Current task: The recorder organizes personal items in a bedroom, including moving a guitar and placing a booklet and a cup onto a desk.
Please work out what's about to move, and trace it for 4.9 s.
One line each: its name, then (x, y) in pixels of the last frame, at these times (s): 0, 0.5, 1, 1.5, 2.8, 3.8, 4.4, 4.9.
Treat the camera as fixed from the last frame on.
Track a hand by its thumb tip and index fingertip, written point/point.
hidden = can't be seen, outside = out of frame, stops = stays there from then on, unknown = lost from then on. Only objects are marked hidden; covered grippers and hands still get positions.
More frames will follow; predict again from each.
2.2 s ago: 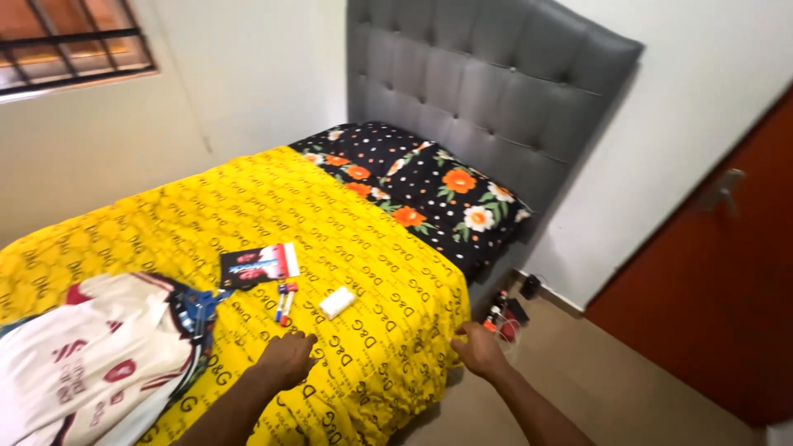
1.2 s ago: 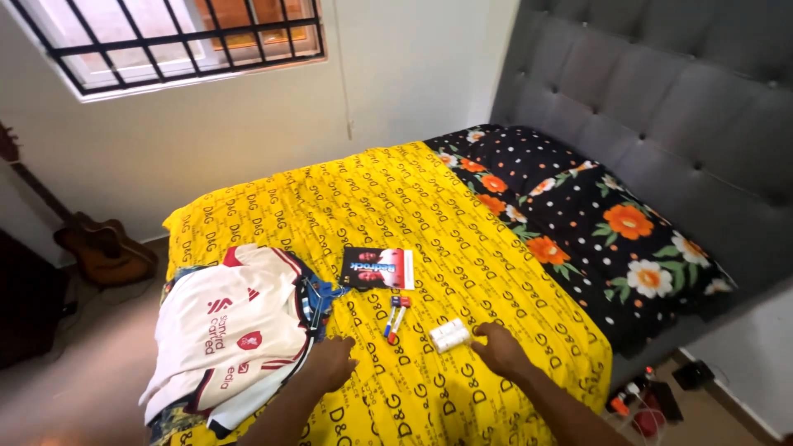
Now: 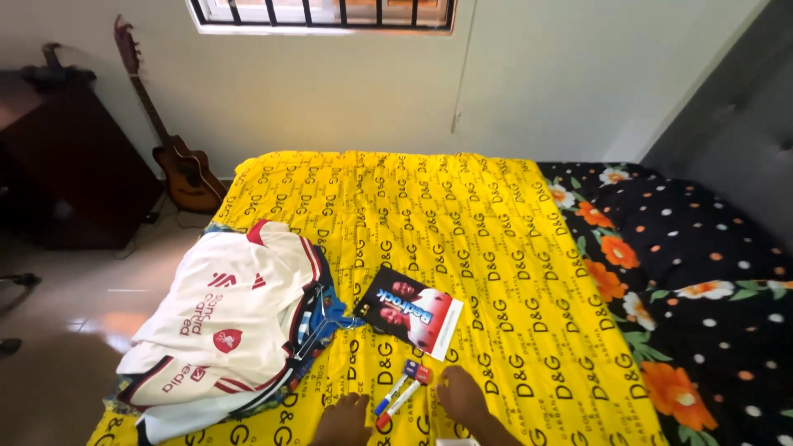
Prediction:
Bedrock booklet: (410, 310) (411, 302) (430, 305) (463, 334) (464, 396) (368, 381) (200, 414) outside
white marker with blue cap: (392, 395) (399, 381) (382, 383) (386, 380) (402, 396) hidden hidden hidden
white marker with red cap: (399, 403) (408, 393) (410, 398) (415, 415) hidden hidden hidden hidden
left hand: (371, 436)/(366, 398) (401, 428)/(395, 403) (389, 427)/(387, 414) (396, 430)/(391, 422) (461, 433)/(462, 421) (325, 439)/(328, 409) outside outside
right hand: (439, 386)/(444, 379) (428, 369)/(427, 353) (447, 371)/(459, 342) (479, 412)/(480, 386) outside/(468, 438) unknown

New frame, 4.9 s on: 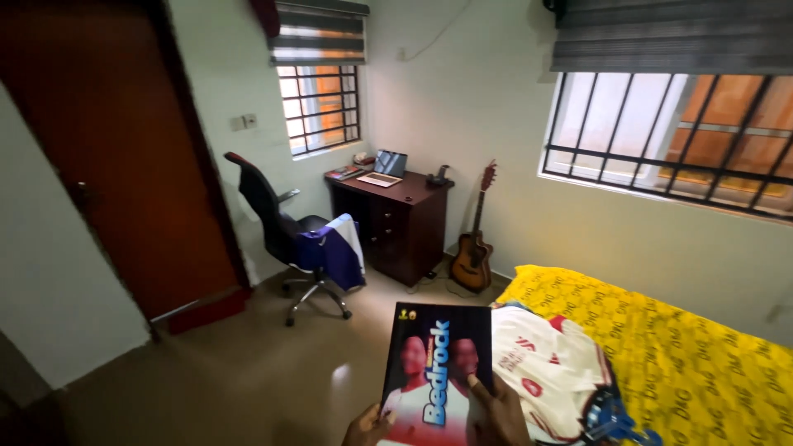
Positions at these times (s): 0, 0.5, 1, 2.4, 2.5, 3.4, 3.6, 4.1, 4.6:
Bedrock booklet: (436, 375) (367, 351) (327, 305) (315, 223) (318, 222) (359, 186) (364, 186) (371, 166) (373, 161)
left hand: (391, 412)/(395, 397) (328, 400)/(337, 388) (294, 345)/(301, 341) (294, 232)/(302, 231) (298, 233)/(305, 232) (343, 190)/(347, 192) (348, 191)/(352, 193) (357, 171)/(361, 173) (353, 162)/(359, 165)
right hand: (471, 377)/(467, 372) (400, 335)/(396, 345) (355, 283)/(350, 287) (328, 218)/(330, 226) (328, 218)/(332, 227) (372, 183)/(370, 188) (376, 181)/(375, 186) (381, 158)/(381, 159) (387, 159)/(386, 161)

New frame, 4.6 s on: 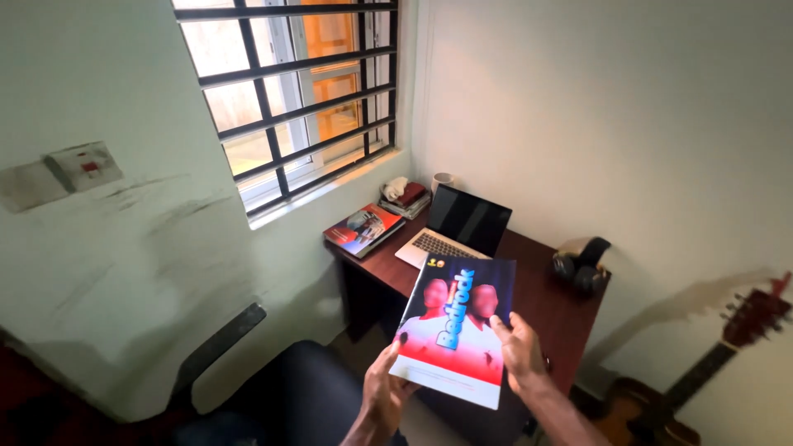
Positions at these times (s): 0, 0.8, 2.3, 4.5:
Bedrock booklet: (455, 327) (442, 259) (385, 244) (369, 238)
left hand: (395, 345)/(411, 339) (408, 293)/(413, 295) (360, 277)/(354, 274) (352, 267)/(340, 261)
right hand: (493, 317)/(488, 313) (469, 253)/(464, 253) (420, 236)/(421, 232) (400, 246)/(405, 234)

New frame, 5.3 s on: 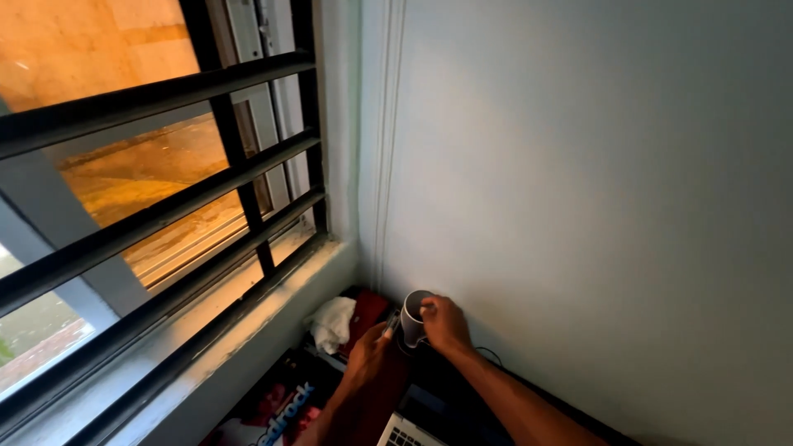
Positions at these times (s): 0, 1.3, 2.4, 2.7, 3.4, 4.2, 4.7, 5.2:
grey mug: (416, 318) (423, 306) (544, 335) (640, 411) outside outside outside outside
left hand: (389, 332)/(388, 325) (400, 295)/(430, 299) (520, 328)/(514, 317) (621, 400)/(599, 380) outside (607, 434)/outside (613, 441)/(626, 440) outside/(566, 444)
right hand: (423, 307)/(425, 304) (436, 283)/(428, 312) (582, 309)/(552, 314) (690, 386)/(646, 380) outside outside (658, 439)/outside outside

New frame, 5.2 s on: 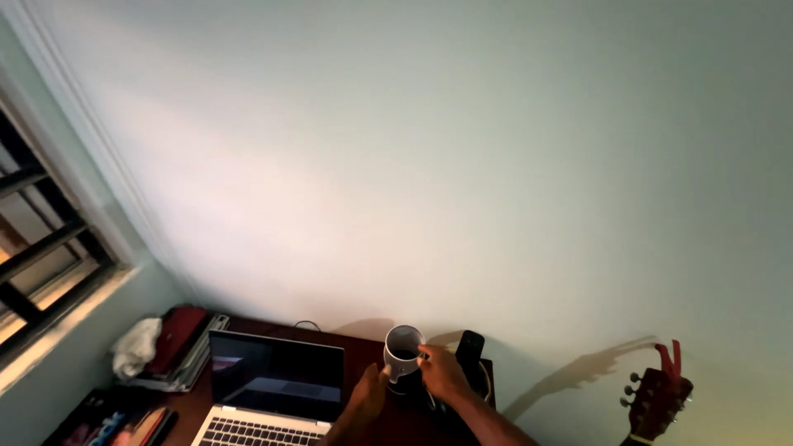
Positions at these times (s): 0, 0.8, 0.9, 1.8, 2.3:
grey mug: (403, 356) (393, 369) stops
left hand: (387, 367)/(383, 370) outside/(393, 436) outside/(386, 421) outside outside
right hand: (419, 358)/(421, 345) (421, 380)/(424, 376) (419, 380)/(422, 372) outside outside

